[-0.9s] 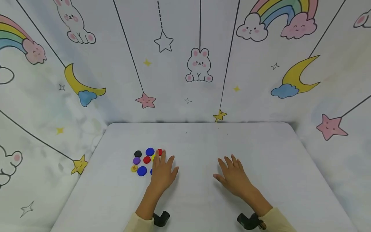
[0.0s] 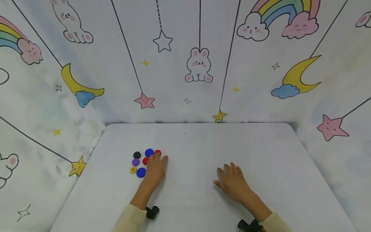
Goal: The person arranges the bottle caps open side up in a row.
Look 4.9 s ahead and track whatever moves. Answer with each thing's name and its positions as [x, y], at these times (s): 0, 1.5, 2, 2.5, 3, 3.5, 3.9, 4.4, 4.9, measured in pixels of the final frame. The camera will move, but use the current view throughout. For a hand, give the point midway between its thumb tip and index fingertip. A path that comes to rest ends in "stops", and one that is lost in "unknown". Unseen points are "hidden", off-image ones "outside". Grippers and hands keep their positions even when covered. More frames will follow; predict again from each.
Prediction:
yellow bottle cap: hidden [173, 153] [186, 156] [202, 162] [205, 162] [200, 160] [196, 161] [193, 162] [193, 164]
left hand: [165, 163] [175, 155] [189, 157] [204, 164] [207, 161] [201, 163] [196, 162] [194, 164] [193, 162]
right hand: [218, 177] [217, 174] [213, 171] [209, 168] [207, 165] [201, 163] stops

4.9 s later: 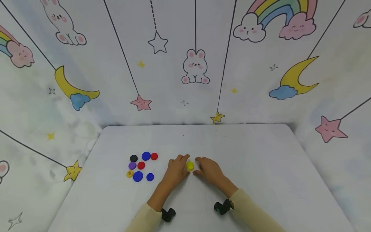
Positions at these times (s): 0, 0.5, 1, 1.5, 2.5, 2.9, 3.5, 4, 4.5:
red bottle cap: [154, 156] [154, 156] [154, 156] [154, 156] [157, 158] [158, 159] [164, 157] [171, 156] [174, 157]
left hand: [190, 165] [182, 166] [158, 163] [158, 160] [157, 160] [160, 158] [167, 156] [175, 156] [178, 157]
right hand: [196, 167] [196, 167] [199, 170] [200, 172] [202, 174] stops

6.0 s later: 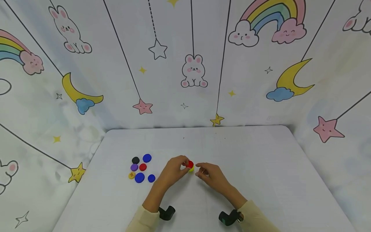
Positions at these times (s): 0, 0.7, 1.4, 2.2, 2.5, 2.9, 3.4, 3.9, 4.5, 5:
red bottle cap: [190, 164] [198, 168] [200, 169] [198, 167] [197, 167] stops
left hand: [191, 168] [199, 173] [200, 174] [199, 170] [198, 169] [198, 170] [194, 169] [181, 168] [161, 174] [158, 174]

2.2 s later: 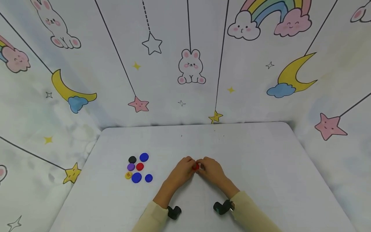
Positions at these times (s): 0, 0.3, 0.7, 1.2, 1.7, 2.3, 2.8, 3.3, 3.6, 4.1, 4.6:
small blue bottle cap: [148, 178] [148, 178] [148, 178] [148, 178] [148, 178] hidden hidden hidden hidden [160, 170] [167, 169]
left hand: [197, 170] [197, 169] [196, 170] [192, 168] [179, 168] [158, 174] [155, 174] [153, 175] [156, 171] [162, 169] [170, 168]

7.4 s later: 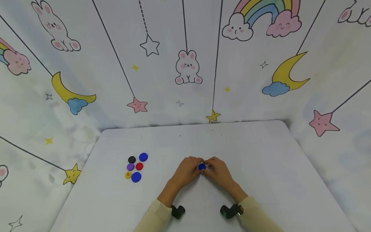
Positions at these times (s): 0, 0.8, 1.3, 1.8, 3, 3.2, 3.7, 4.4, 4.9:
large blue bottle cap: [143, 157] [143, 157] [143, 157] [143, 157] hidden hidden [146, 155] [152, 159] [159, 157]
left hand: [205, 167] [201, 166] [201, 169] [186, 161] [147, 158] [147, 160] [149, 157] [153, 157] [161, 156]
right hand: [204, 168] [203, 167] [203, 170] [209, 163] [213, 164] [213, 165] [214, 167] [212, 169] [211, 170]

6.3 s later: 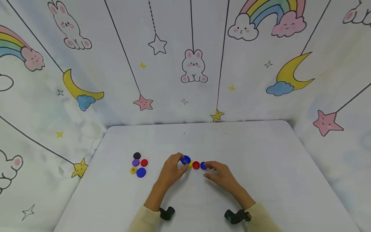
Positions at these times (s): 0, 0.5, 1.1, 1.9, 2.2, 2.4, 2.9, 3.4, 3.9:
large blue bottle cap: [185, 160] [195, 168] [198, 172] [195, 173] [194, 175] stops
left hand: [188, 163] [197, 172] [199, 172] [196, 175] [195, 176] stops
right hand: [206, 171] [200, 170] [201, 173] [198, 176] [197, 177] [197, 177] [194, 178] stops

